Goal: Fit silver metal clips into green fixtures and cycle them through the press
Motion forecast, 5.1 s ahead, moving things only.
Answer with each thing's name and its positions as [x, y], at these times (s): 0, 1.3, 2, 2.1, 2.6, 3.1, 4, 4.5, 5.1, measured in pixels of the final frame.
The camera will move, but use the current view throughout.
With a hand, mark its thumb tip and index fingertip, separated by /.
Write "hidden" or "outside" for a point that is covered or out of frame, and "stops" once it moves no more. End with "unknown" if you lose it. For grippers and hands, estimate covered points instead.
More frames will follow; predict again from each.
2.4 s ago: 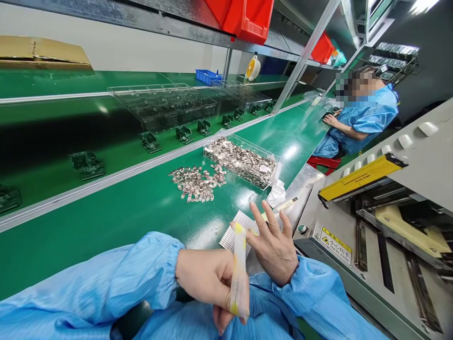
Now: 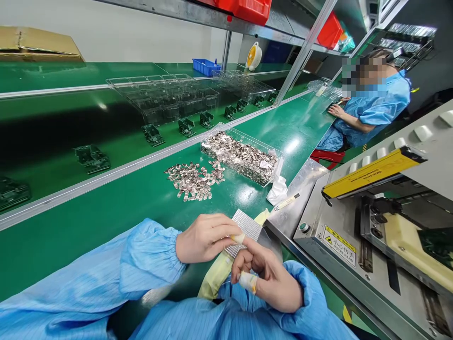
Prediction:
green plastic fixture: [153, 135] [153, 135] [56, 150] [48, 145] [164, 177] [218, 222] [220, 221] [222, 224] [230, 233]
left hand: [236, 244]/[245, 235] [111, 165]/[62, 146] [111, 161]/[85, 151] [110, 158]/[83, 149] [179, 189]/[165, 172] [229, 234]/[213, 214] [232, 236]/[214, 214] [231, 240]/[218, 216] [228, 238]/[227, 223]
right hand: [236, 281]/[226, 238] [244, 207]/[241, 207] [217, 184]/[223, 174] [221, 180]/[219, 171] [223, 176]/[219, 176] [238, 235]/[234, 232] [243, 238]/[239, 233] [239, 238]/[233, 239] [231, 237]/[232, 239]

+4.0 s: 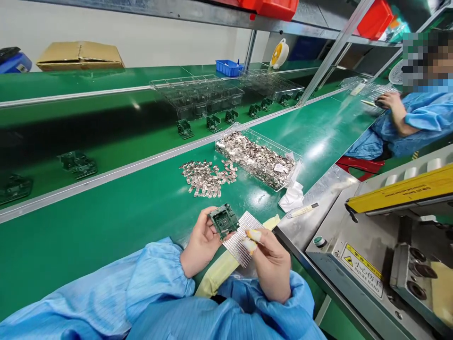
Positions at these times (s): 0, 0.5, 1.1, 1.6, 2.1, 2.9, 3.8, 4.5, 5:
green plastic fixture: [224, 221] [227, 224] [234, 234] [231, 236] [232, 245] [261, 220] [264, 225] [250, 217] [246, 229]
silver metal clip: [244, 235] [239, 235] [235, 237] [233, 238] [235, 250] hidden hidden hidden hidden
left hand: [235, 237]/[220, 213] [234, 241]/[223, 215] [231, 239]/[231, 223] [229, 236]/[228, 224] [233, 249]/[231, 233] [256, 225]/[258, 210] [257, 227]/[265, 216] [250, 224]/[247, 209] [241, 233]/[242, 217]
right hand: [246, 242]/[243, 236] [242, 240]/[236, 241] [234, 239]/[235, 240] [230, 239]/[237, 237] [232, 250]/[243, 249] [255, 248]/[253, 256] [256, 256]/[252, 260] [265, 266]/[265, 270] [253, 241]/[249, 235]

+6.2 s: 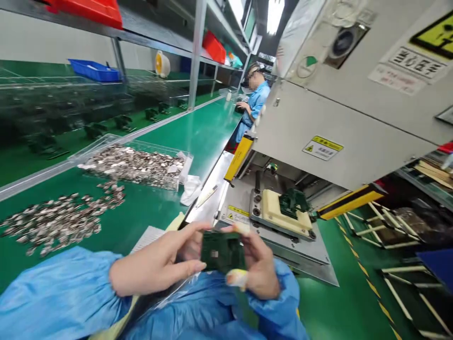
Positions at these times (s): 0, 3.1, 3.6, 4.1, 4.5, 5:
green plastic fixture: hidden outside outside outside outside [58, 271]
silver metal clip: hidden hidden hidden hidden [79, 241] [87, 268]
left hand: [205, 257]/[216, 227] outside outside outside [34, 267]/outside [75, 283]/[58, 261]

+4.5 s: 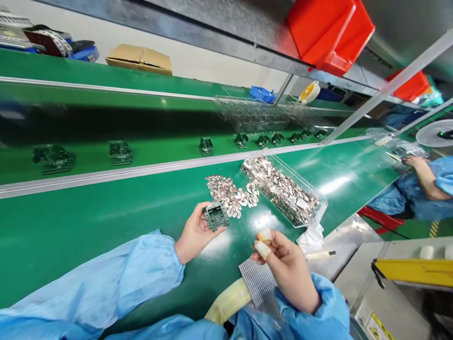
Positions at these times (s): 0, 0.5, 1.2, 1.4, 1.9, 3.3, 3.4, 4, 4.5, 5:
green plastic fixture: [216, 216] [240, 247] [239, 255] [239, 252] [240, 259] [284, 264] [283, 263] [270, 257] [269, 259] [273, 265]
silver metal clip: [258, 239] [244, 256] [242, 258] [243, 257] [244, 264] hidden hidden hidden hidden hidden
left hand: [225, 229]/[213, 207] [243, 265]/[236, 236] [236, 257]/[235, 241] [237, 256]/[235, 242] [240, 263]/[237, 247] [277, 269]/[278, 250] [275, 267]/[277, 248] [270, 261]/[263, 244] [265, 263]/[265, 246] [269, 270]/[268, 250]
right hand: [256, 241]/[255, 243] [244, 261]/[244, 257] [240, 257]/[243, 250] [240, 257]/[244, 256] [240, 265]/[246, 263] [271, 291]/[262, 298] [266, 293]/[259, 302] [295, 304]/[287, 300] [270, 269]/[268, 260] [277, 271]/[280, 252]

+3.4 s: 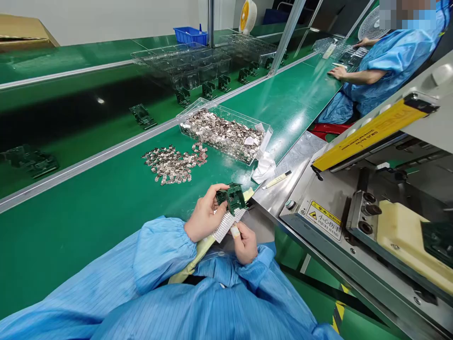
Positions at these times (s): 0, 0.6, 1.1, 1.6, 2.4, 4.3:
green plastic fixture: [439, 242] [439, 242] [439, 242] [439, 242] outside [113, 124]
green plastic fixture: [231, 197] [213, 199] [215, 200] [215, 204] outside hidden
left hand: [228, 205]/[228, 188] [213, 202]/[210, 190] [211, 206]/[211, 191] [213, 209]/[212, 194] outside [117, 125]/[97, 114]
right hand: [232, 228]/[230, 236] [242, 224]/[239, 224] [219, 208]/[215, 202] [219, 207]/[224, 189] outside unknown

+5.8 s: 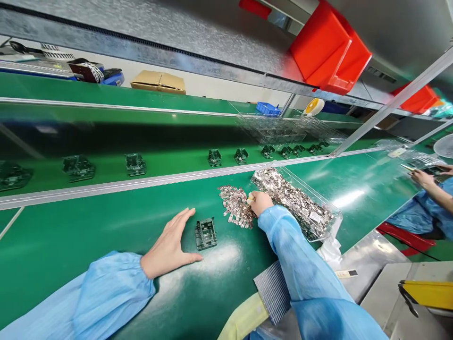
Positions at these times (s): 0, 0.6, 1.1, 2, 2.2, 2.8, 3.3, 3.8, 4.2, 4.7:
green plastic fixture: [205, 233] [231, 245] [269, 283] [261, 282] [263, 291] [304, 276] [300, 276] [288, 276] [289, 275] [293, 280]
silver metal clip: hidden [275, 274] [273, 290] [266, 286] [269, 298] hidden hidden hidden hidden hidden
left hand: [201, 256]/[197, 212] [232, 262]/[227, 234] [273, 301]/[266, 269] [261, 284]/[259, 267] [263, 296]/[263, 276] [305, 286]/[299, 264] [294, 280]/[297, 263] [292, 282]/[285, 260] [288, 281]/[287, 262] [283, 281]/[290, 266]
right hand: [249, 200]/[250, 200] [282, 275]/[276, 276] [278, 303]/[274, 292] [264, 286]/[274, 289] [267, 294]/[278, 301] [292, 308]/[284, 312] [285, 313]/[279, 322] [316, 331]/[310, 330] [308, 298]/[307, 295] [296, 293]/[293, 279]

